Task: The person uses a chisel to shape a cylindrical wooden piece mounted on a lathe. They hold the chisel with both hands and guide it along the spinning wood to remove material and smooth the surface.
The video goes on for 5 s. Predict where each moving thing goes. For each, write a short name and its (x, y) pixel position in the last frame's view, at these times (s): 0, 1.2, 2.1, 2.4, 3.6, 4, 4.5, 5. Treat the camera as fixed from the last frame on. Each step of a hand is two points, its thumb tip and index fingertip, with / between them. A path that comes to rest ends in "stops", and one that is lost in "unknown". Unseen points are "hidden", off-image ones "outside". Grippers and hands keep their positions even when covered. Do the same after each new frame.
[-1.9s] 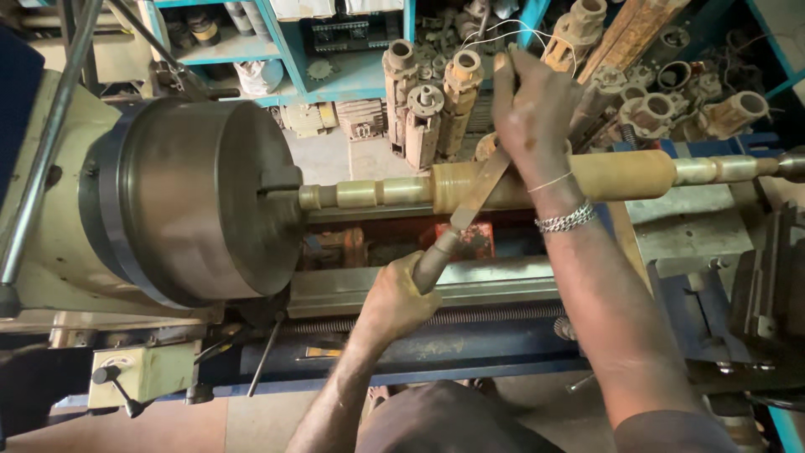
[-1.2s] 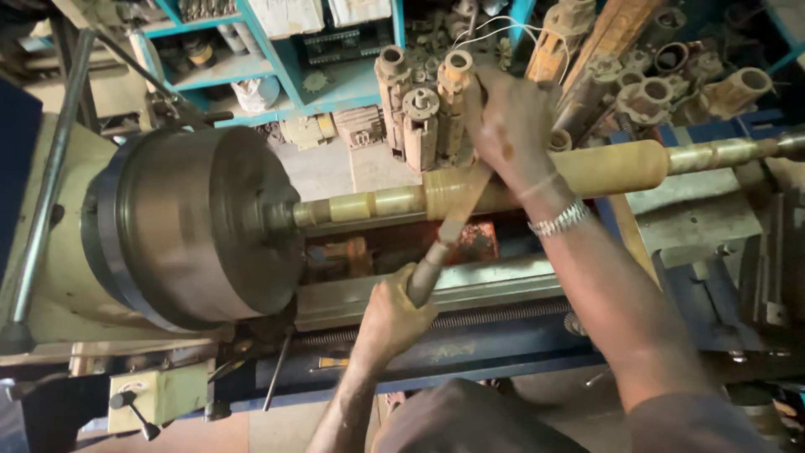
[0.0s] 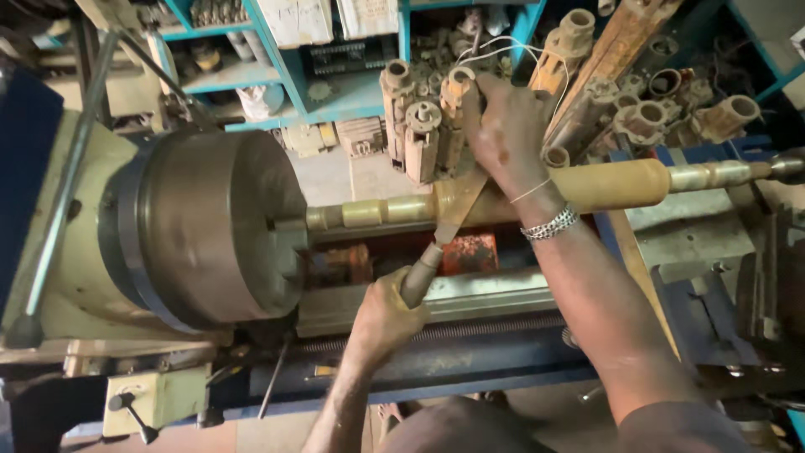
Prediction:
flat metal file (chisel) with wooden handle: (457, 215) (473, 226) (476, 212) (477, 221) (465, 232) (463, 236) (461, 216) (456, 233)
left hand: (419, 310)/(414, 290) (443, 311)/(438, 293) (449, 312)/(439, 297) (446, 317)/(440, 295) (436, 306)/(435, 285) (436, 311)/(430, 296) (433, 308)/(424, 302) (436, 304)/(432, 287)
right hand: (458, 94)/(469, 108) (484, 91)/(495, 108) (482, 83)/(499, 109) (493, 83)/(501, 103) (485, 65)/(493, 80) (472, 89)/(483, 99) (466, 79)/(484, 95) (454, 75)/(455, 65)

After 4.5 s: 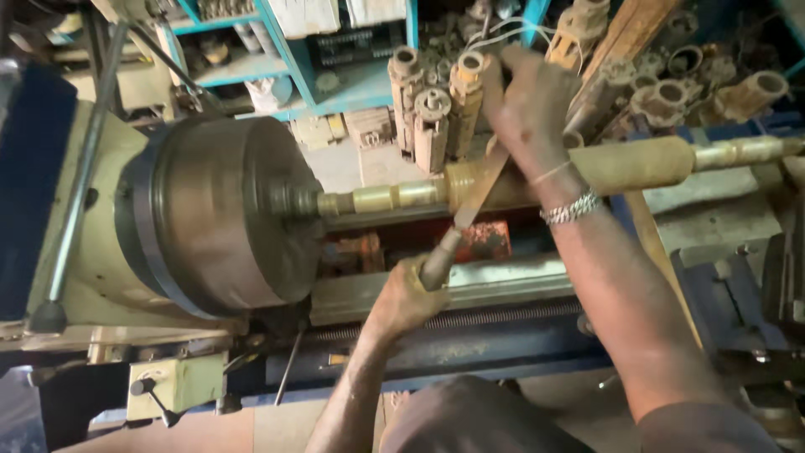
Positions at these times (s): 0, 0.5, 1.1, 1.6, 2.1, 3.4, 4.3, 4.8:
flat metal file (chisel) with wooden handle: (473, 204) (468, 220) (461, 218) (458, 226) (455, 224) (463, 222) (457, 210) (459, 219)
left hand: (443, 296)/(434, 291) (447, 292)/(442, 275) (461, 296)/(450, 283) (478, 300)/(444, 286) (474, 298)/(437, 280) (475, 298)/(436, 274) (440, 297)/(417, 266) (432, 302)/(418, 271)
right hand: (480, 66)/(497, 83) (468, 62)/(469, 52) (452, 83)/(462, 88) (418, 95)/(430, 91) (412, 94)/(423, 89) (421, 85)/(440, 88) (448, 96)/(461, 97) (454, 94)/(471, 106)

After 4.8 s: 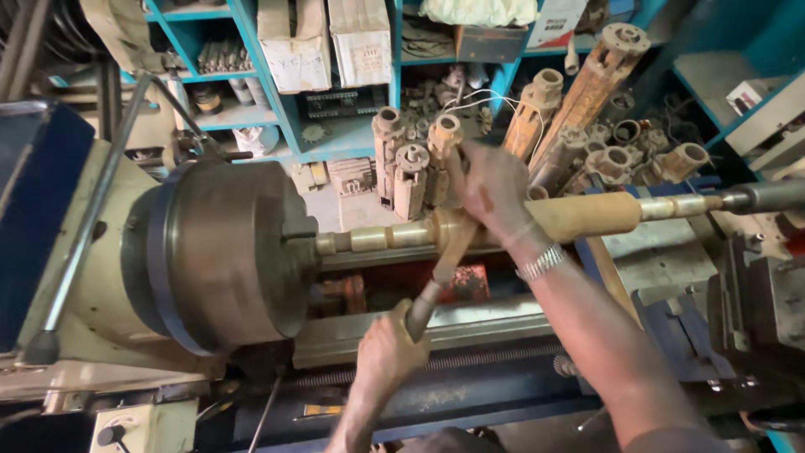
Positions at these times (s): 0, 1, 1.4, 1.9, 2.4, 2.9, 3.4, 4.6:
flat metal file (chisel) with wooden handle: (450, 258) (453, 240) (460, 247) (460, 240) (468, 243) (460, 269) (457, 243) (464, 253)
left hand: (424, 339)/(410, 308) (418, 325)/(416, 295) (428, 331)/(418, 297) (417, 324)/(420, 299) (417, 328)/(423, 307) (422, 346)/(418, 331) (421, 339)/(416, 327) (440, 341)/(434, 332)
right hand: (446, 148)/(460, 159) (458, 135)/(473, 139) (467, 135)/(483, 142) (474, 138)/(482, 151) (489, 144)/(496, 153) (472, 150)/(477, 158) (472, 136)/(480, 156) (472, 133)/(478, 151)

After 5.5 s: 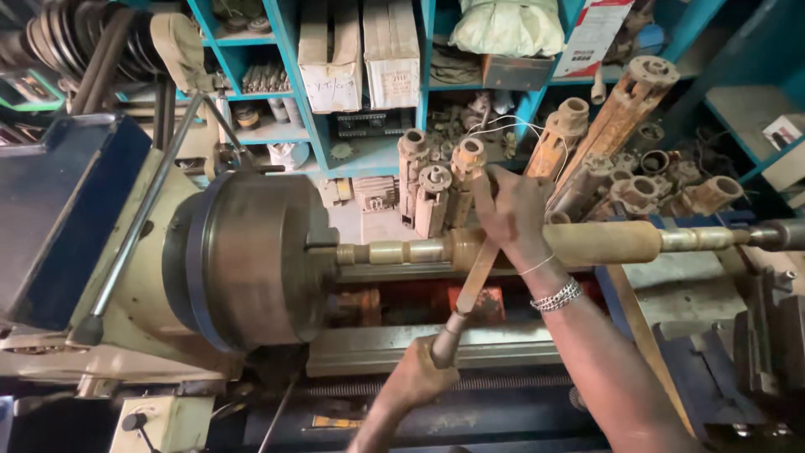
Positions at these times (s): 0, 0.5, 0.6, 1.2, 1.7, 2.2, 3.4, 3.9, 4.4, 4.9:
flat metal file (chisel) with wooden handle: (474, 283) (473, 264) (470, 270) (478, 260) (477, 278) (480, 258) (491, 272) (504, 269) (496, 258) (492, 275)
left hand: (458, 360)/(453, 351) (450, 358)/(443, 349) (451, 359)/(443, 350) (449, 352)/(441, 341) (452, 363)/(446, 353) (447, 357)/(439, 342) (464, 354)/(461, 353) (474, 365)/(465, 355) (478, 364)/(468, 357) (474, 358)/(468, 340)
right hand: (476, 154)/(482, 153) (479, 164)/(479, 163) (477, 162)/(482, 162) (487, 159)/(491, 161) (480, 163)/(484, 165) (487, 164)/(494, 172) (501, 162)/(503, 172) (502, 162)/(508, 175) (500, 159)/(501, 164) (489, 144)/(491, 137)

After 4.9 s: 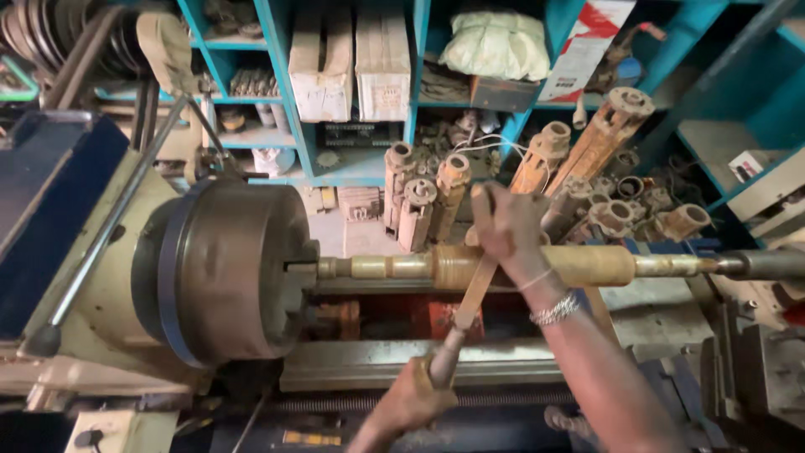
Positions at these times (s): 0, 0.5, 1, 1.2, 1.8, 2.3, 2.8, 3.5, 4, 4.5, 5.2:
flat metal file (chisel) with wooden handle: (473, 299) (476, 278) (467, 294) (472, 275) (465, 303) (465, 277) (464, 297) (476, 292) (470, 301) (477, 292) (476, 297)
left hand: (453, 383)/(447, 364) (446, 390)/(438, 383) (444, 391)/(438, 380) (443, 382)/(434, 376) (438, 389)/(431, 381) (432, 384)/(426, 374) (444, 394)/(437, 384) (453, 396)/(447, 385) (447, 395)/(443, 381) (430, 383)/(428, 366) (420, 380)/(421, 347)
right hand: (474, 170)/(476, 163) (485, 179)/(484, 178) (477, 183)/(476, 176) (477, 173)/(478, 184) (468, 182)/(470, 178) (481, 179)/(477, 181) (486, 186)/(484, 174) (493, 184)/(489, 188) (491, 184)/(487, 187) (500, 188)/(495, 189) (509, 198)/(509, 188)

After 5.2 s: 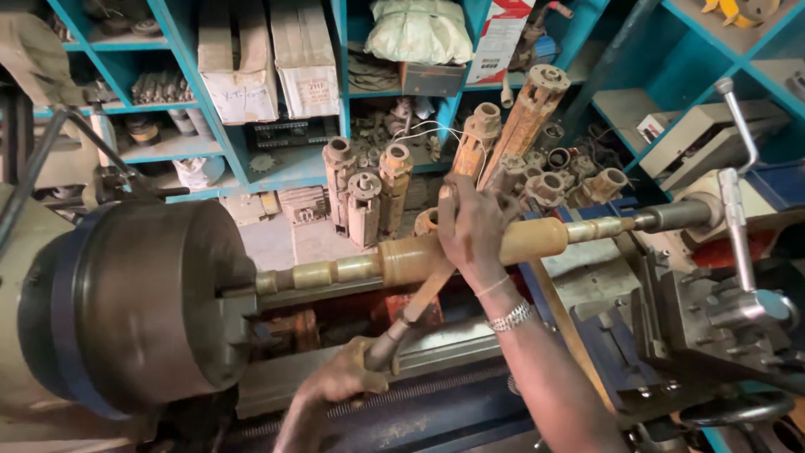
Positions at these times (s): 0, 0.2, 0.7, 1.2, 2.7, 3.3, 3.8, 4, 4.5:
flat metal file (chisel) with wooden handle: (425, 293) (420, 292) (420, 289) (420, 289) (418, 289) (415, 287) (411, 288) (408, 292) (402, 291)
left hand: (382, 385)/(379, 351) (383, 387)/(388, 371) (389, 388)/(389, 375) (392, 391)/(396, 373) (403, 390)/(407, 377) (402, 391)/(404, 376) (400, 400)/(403, 386) (394, 401)/(400, 384) (389, 404)/(385, 391)
right hand: (443, 189)/(441, 179) (438, 189)/(439, 176) (438, 184)/(434, 175) (430, 183)/(428, 176) (418, 172)/(419, 165) (414, 172)/(416, 165) (404, 178)/(402, 176) stops

